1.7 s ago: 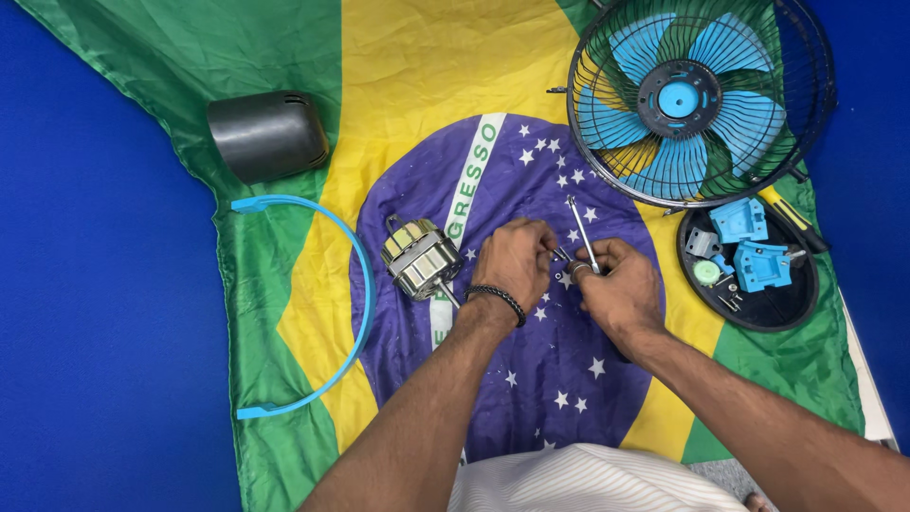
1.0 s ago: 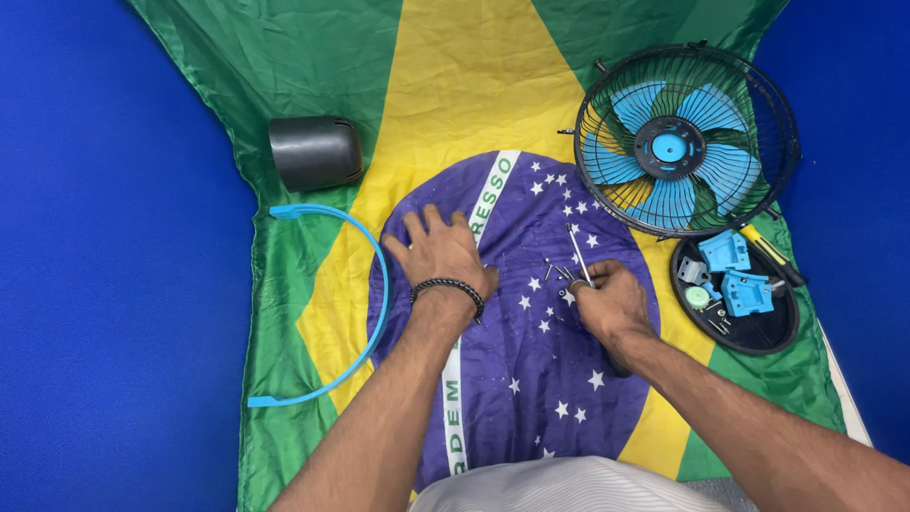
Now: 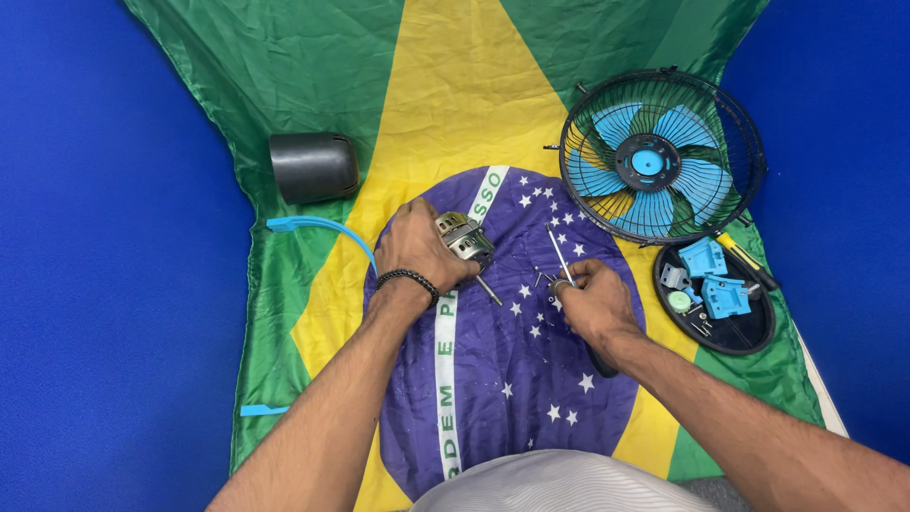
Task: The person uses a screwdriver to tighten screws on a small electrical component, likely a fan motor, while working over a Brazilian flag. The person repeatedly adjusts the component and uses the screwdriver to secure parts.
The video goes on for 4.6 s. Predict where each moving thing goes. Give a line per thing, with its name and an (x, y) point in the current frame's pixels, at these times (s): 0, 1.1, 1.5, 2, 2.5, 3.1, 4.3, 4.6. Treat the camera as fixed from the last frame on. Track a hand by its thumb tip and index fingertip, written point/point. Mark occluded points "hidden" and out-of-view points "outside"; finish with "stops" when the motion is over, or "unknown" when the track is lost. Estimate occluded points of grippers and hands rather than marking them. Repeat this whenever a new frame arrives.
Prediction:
metal fan motor: (459, 242) (433, 250) stops
black-handled screwdriver: (572, 284) (512, 316) (500, 317) (496, 319) (501, 316) (504, 311) (493, 317) (500, 315)
left hand: (476, 271)/(431, 222) (448, 278)/(435, 225) (447, 280)/(442, 229) (444, 279)/(443, 227) (443, 281)/(444, 229) (441, 283)/(445, 231) stops
right hand: (556, 288)/(565, 280) (506, 306)/(488, 295) (492, 308)/(474, 296) (489, 313)/(467, 302) (508, 304)/(480, 327) (507, 297)/(492, 330) (483, 306)/(469, 321) (494, 310)/(477, 315)

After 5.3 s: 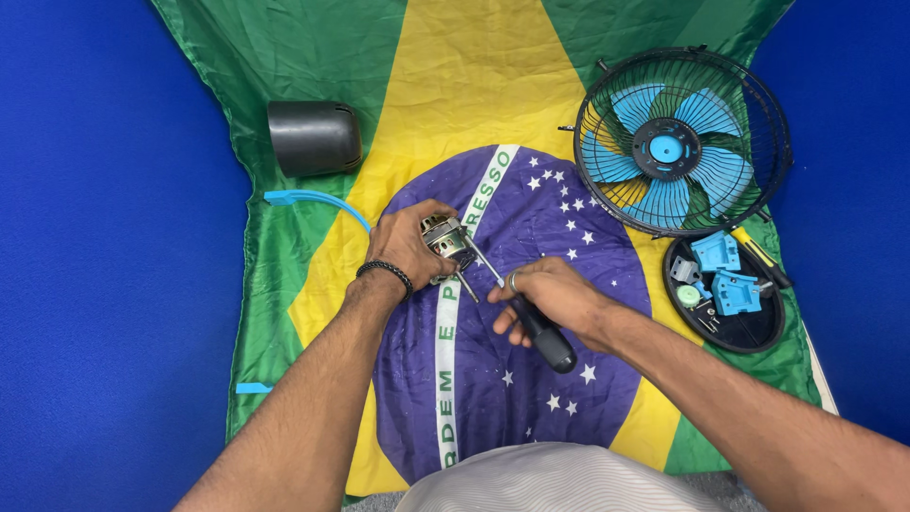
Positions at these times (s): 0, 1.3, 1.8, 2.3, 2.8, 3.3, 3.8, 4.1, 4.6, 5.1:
black-handled screwdriver: (518, 302) (524, 294) (522, 295) (523, 295) (521, 297) (525, 294) (526, 290) (528, 286) (523, 294) (530, 288)
right hand: (507, 286)/(493, 301) (496, 294)/(500, 293) (513, 290)/(508, 294) (534, 280)/(500, 296) (506, 306)/(506, 285) (527, 273)/(499, 295) (525, 272)/(508, 292) (522, 287)/(512, 280) (527, 276)/(504, 300) (523, 287)/(519, 287)

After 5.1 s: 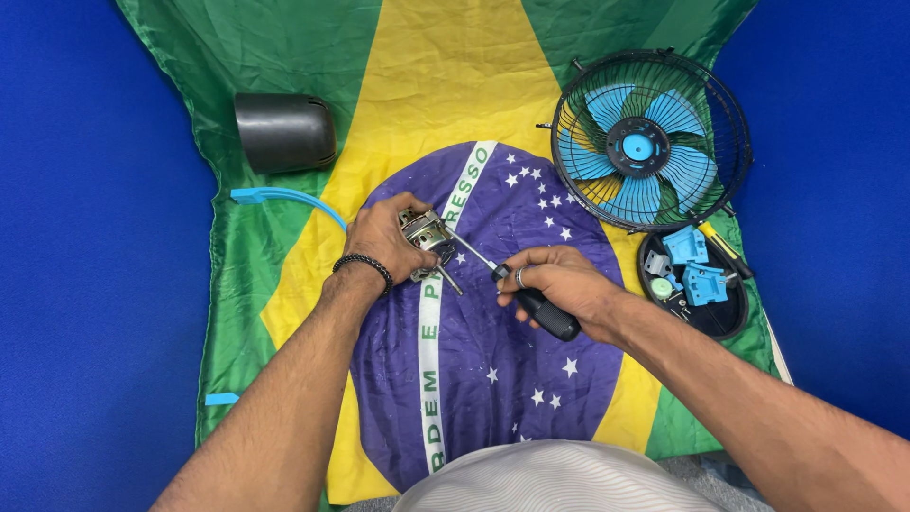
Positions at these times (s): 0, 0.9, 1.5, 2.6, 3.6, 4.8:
left hand: (434, 267)/(426, 213) (437, 265)/(427, 214) (438, 266)/(429, 215) (437, 268)/(428, 214) (438, 269)/(429, 215) (419, 220)/(424, 213)
right hand: (503, 281)/(499, 281) (515, 268)/(499, 288) (515, 268)/(494, 290) (493, 284)/(497, 278) (485, 290)/(491, 276) (495, 275)/(481, 294)

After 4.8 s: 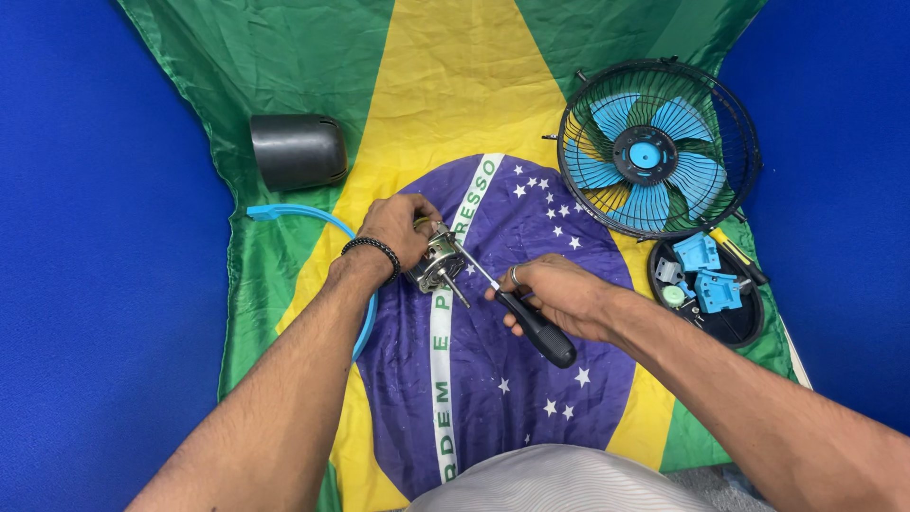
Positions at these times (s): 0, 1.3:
right hand: (504, 281)/(490, 300) (494, 312)/(503, 308)

